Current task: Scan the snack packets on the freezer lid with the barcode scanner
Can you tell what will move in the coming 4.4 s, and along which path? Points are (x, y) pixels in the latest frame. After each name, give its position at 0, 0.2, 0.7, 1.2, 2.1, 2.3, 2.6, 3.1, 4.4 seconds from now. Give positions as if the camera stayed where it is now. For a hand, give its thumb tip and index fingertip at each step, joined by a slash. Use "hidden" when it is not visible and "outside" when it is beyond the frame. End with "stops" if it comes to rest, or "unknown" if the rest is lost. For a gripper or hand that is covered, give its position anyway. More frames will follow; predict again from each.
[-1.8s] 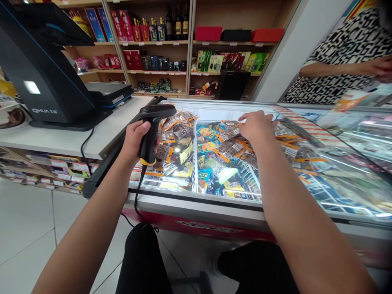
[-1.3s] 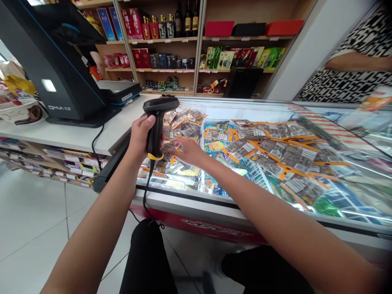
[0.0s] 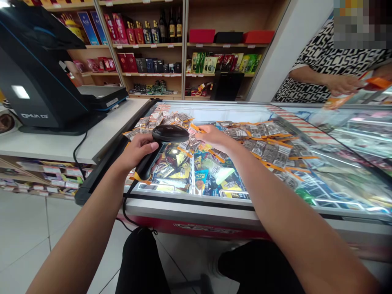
black barcode scanner: (159, 142) (159, 141) (158, 139) (158, 139) (133, 120) (136, 122) (139, 124) (154, 134) (160, 140)
orange-edged snack packet: (195, 137) (195, 137) (192, 137) (225, 128) hidden hidden hidden hidden hidden
orange-edged snack packet: hidden hidden hidden hidden (146, 121) (145, 125) (144, 134) (179, 139) (222, 129)
left hand: (161, 144)/(158, 152) (160, 143)/(158, 151) (160, 139)/(158, 148) (161, 140)/(158, 147) (130, 116)/(139, 128) (132, 116)/(141, 128) (137, 119)/(143, 130) (154, 132)/(155, 139) (160, 140)/(158, 148)
right hand: (193, 138)/(191, 134) (192, 137)/(191, 135) (185, 140)/(187, 133) (216, 137)/(213, 132) (151, 128)/(156, 120) unknown

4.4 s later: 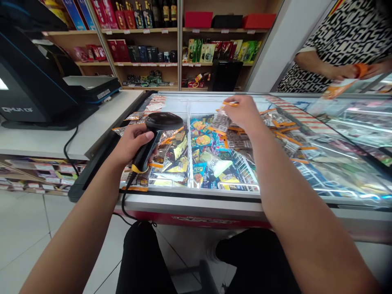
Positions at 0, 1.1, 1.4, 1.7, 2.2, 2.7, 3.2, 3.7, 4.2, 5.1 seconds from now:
black barcode scanner: (155, 133) (157, 138) (163, 147) (163, 145) (145, 125) (156, 134) (159, 136) (157, 136) (147, 125) (146, 125)
orange-edged snack packet: hidden hidden hidden hidden (168, 127) (178, 133) (183, 132) (184, 129) (188, 135) (217, 172)
left hand: (156, 133)/(154, 141) (159, 138)/(155, 147) (164, 150)/(158, 156) (164, 147)/(157, 154) (147, 120)/(146, 131) (160, 132)/(154, 141) (163, 136)/(157, 146) (162, 133)/(156, 146) (149, 121)/(147, 132) (149, 120)/(146, 132)
right hand: (223, 110)/(222, 105) (203, 117)/(196, 116) (200, 120)/(193, 120) (201, 120)/(196, 117) (180, 130)/(179, 121) (189, 132)/(179, 125) (192, 131)/(181, 125) (194, 131)/(182, 129) (186, 134)/(184, 129) (177, 136)/(175, 130)

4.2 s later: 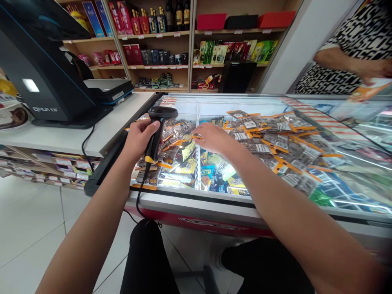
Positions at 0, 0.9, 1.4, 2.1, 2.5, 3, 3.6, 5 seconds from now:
black barcode scanner: (158, 126) (158, 126) (161, 129) (169, 135) (170, 139) (169, 142) (154, 126) (153, 123)
orange-edged snack packet: (199, 137) (229, 176) (229, 176) (229, 176) (229, 176) (229, 176) (229, 176) hidden
orange-edged snack packet: hidden (179, 131) (178, 132) (192, 134) (197, 132) (197, 132) (198, 132) hidden
left hand: (160, 122)/(158, 132) (160, 122)/(157, 132) (164, 126)/(161, 135) (171, 129)/(167, 142) (172, 134)/(165, 146) (170, 133)/(165, 145) (149, 114)/(157, 130) (151, 112)/(152, 132)
right hand: (196, 136)/(193, 131) (186, 138)/(185, 132) (185, 139)/(184, 133) (194, 128)/(194, 138) (203, 129)/(202, 135) unknown

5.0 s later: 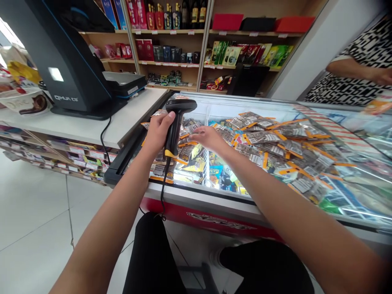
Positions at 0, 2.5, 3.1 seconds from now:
black barcode scanner: (176, 119) (181, 125) (180, 124)
orange-edged snack packet: hidden (208, 131) (219, 130)
left hand: (177, 109)/(173, 128) (183, 116)/(178, 133) (181, 116)/(177, 131)
right hand: (188, 137)/(192, 134) (206, 133)/(212, 122) (217, 130)/(230, 112)

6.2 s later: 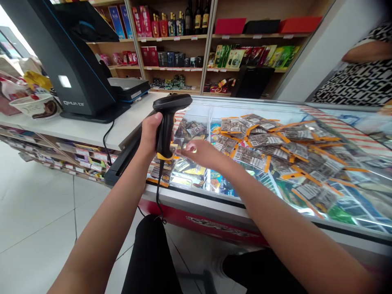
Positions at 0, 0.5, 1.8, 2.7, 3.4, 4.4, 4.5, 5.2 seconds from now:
black barcode scanner: (167, 118) (173, 124) (177, 130) (172, 123) (180, 133) (147, 127) (148, 129) (145, 127)
orange-edged snack packet: (178, 149) (185, 140) (206, 130) hidden hidden hidden hidden hidden
orange-edged snack packet: hidden hidden hidden (178, 153) (206, 134) hidden hidden hidden
orange-edged snack packet: hidden hidden hidden hidden hidden (162, 145) (165, 141) (187, 137)
left hand: (160, 109)/(169, 128) (169, 114)/(173, 133) (177, 120)/(174, 136) (169, 112)/(173, 131) (181, 125)/(173, 140) (141, 119)/(148, 134) (144, 120)/(149, 135) unknown
right hand: (178, 149)/(189, 153) (187, 135)/(193, 131) (212, 122)/(214, 121) (180, 152)/(183, 141) (208, 127)/(209, 123) (165, 150)/(173, 146) (170, 143)/(173, 140) (193, 124)/(190, 124)

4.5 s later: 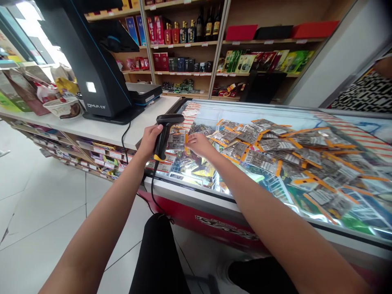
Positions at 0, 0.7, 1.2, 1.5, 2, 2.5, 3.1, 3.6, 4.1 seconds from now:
black barcode scanner: (165, 131) (163, 129) (161, 127) (161, 127) (161, 127) (162, 128) (166, 132) (171, 140) hidden
orange-edged snack packet: (178, 143) (199, 140) hidden hidden hidden hidden hidden hidden hidden
orange-edged snack packet: hidden hidden (174, 137) (174, 137) (174, 137) (175, 140) (180, 142) (206, 129) (209, 131)
right hand: (183, 145)/(185, 142) (206, 128)/(202, 128) unknown

